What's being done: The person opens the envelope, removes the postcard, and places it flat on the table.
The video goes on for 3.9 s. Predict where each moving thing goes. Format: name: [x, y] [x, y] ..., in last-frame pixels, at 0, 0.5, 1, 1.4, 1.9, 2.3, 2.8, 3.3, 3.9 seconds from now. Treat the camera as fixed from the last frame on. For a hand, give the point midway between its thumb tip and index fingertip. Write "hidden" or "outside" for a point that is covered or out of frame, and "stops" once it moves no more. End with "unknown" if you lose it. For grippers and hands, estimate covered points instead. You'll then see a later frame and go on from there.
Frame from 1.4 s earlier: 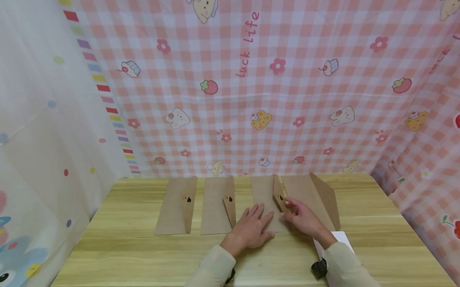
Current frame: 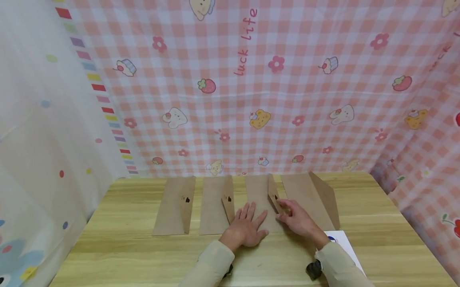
right hand: [274, 205] [275, 205] [276, 205] [277, 204] [283, 201] [287, 199] [287, 203] [288, 204] [287, 207]

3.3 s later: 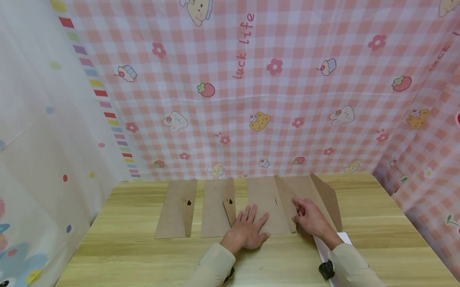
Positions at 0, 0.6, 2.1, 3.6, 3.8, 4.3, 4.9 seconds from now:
right hand: [289, 206] [288, 209] [277, 197] stops

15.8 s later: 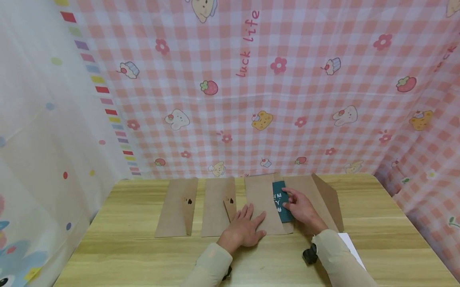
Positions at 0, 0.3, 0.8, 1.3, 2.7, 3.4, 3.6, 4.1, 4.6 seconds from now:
teal postcard with white Chinese characters: [280, 202] [281, 201] [282, 203] [284, 204] [288, 205] [293, 204] [294, 204] [297, 205] [299, 206]
right hand: [279, 193] [280, 193] [283, 194] [285, 196] [291, 198] [296, 196] [297, 197] [300, 198] [303, 197]

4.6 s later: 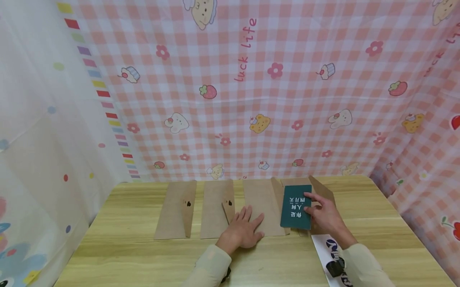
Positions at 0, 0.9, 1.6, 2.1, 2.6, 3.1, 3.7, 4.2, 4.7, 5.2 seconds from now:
teal postcard with white Chinese characters: [296, 207] [301, 211] [299, 218] [298, 223] [302, 234] [303, 243] [303, 248] [301, 252] [298, 256] [297, 260]
right hand: [300, 198] [305, 200] [303, 205] [301, 211] [305, 219] [306, 228] [305, 233] [303, 236] [300, 241] [298, 245]

